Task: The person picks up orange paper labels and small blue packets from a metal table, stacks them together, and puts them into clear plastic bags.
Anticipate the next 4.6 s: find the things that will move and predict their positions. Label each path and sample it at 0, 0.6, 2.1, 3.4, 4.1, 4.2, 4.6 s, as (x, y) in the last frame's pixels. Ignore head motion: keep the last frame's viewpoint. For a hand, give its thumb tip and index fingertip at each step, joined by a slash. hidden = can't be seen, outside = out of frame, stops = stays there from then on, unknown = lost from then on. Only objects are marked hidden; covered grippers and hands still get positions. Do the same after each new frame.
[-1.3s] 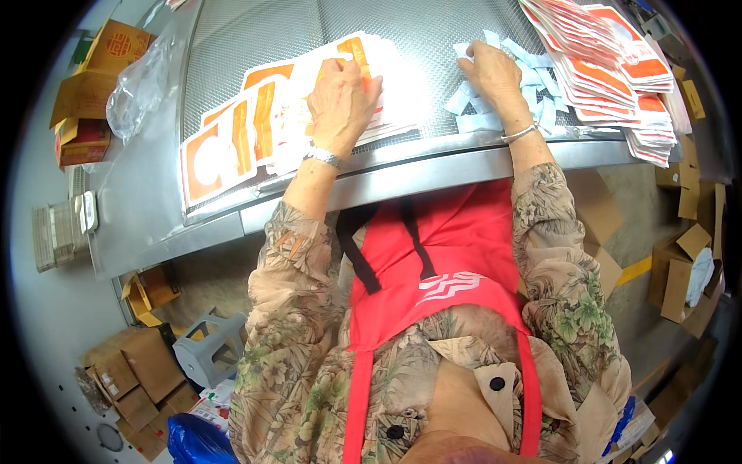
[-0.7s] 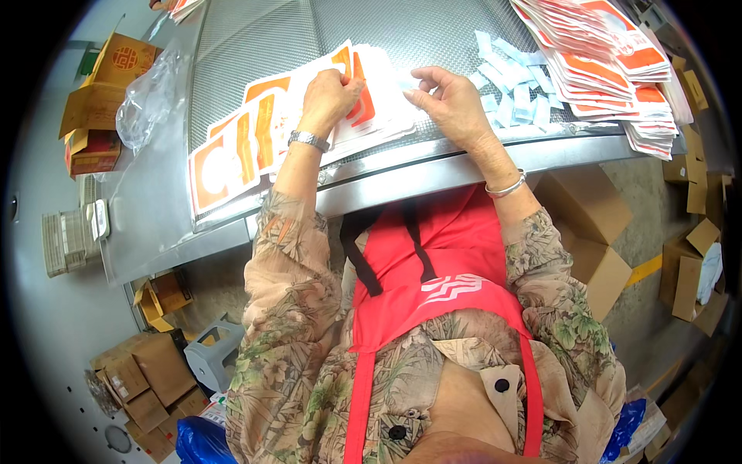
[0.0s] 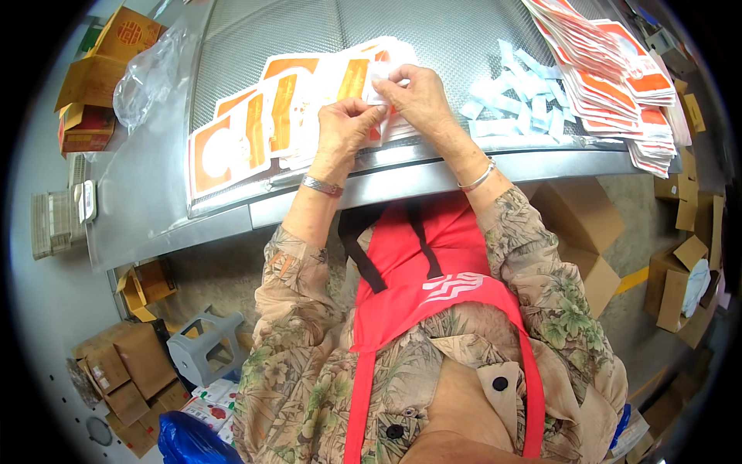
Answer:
orange and white printed pouch: (345, 85) (354, 81) (307, 90) hidden hidden hidden hidden
orange and white printed pouch: hidden hidden (344, 68) (352, 83) (337, 82) (340, 83) (320, 81)
left hand: (386, 109)/(378, 114) (376, 109)/(376, 116) (369, 86)/(360, 97) (367, 110)/(366, 124) (352, 122)/(348, 131) (349, 117)/(344, 126) (340, 105)/(341, 102)
right hand: (378, 85)/(388, 87) (381, 100)/(384, 95) (486, 86)/(503, 80) (374, 110)/(376, 96) (360, 141)/(355, 127) (354, 141)/(349, 112) (393, 120)/(388, 98)

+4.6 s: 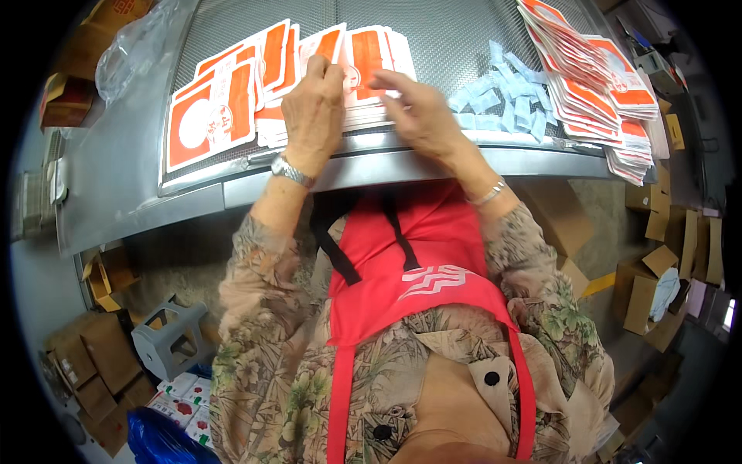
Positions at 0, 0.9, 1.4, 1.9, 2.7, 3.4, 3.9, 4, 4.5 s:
orange and white printed pouch: (363, 64) (354, 56) (333, 63) (347, 71) (340, 64) (337, 65) (324, 53) stops
orange and white printed pouch: hidden hidden (384, 58) (384, 58) (384, 58) (384, 58) (368, 46) (366, 46) (354, 56)
small light blue packet: hidden (443, 78) (402, 70) (374, 65) hidden hidden hidden hidden hidden
small light blue packet: (464, 121) (464, 121) (464, 121) (464, 121) (464, 121) (464, 121) (471, 122) (478, 117) (456, 96)
left hand: (334, 84)/(335, 80) (394, 74)/(364, 72) (359, 77)/(355, 84) (364, 85)/(359, 91) (353, 83)/(352, 89) (375, 90)/(363, 79) (393, 74)/(364, 68) (388, 71)/(364, 65) (351, 76)/(345, 80)
right hand: (386, 104)/(383, 82) (452, 88)/(452, 79) (404, 79)/(401, 77) (370, 73)/(383, 78) (367, 123)/(370, 115) (477, 115)/(475, 97) (481, 121)/(474, 114) (481, 117)/(474, 109) (444, 102)/(438, 96)

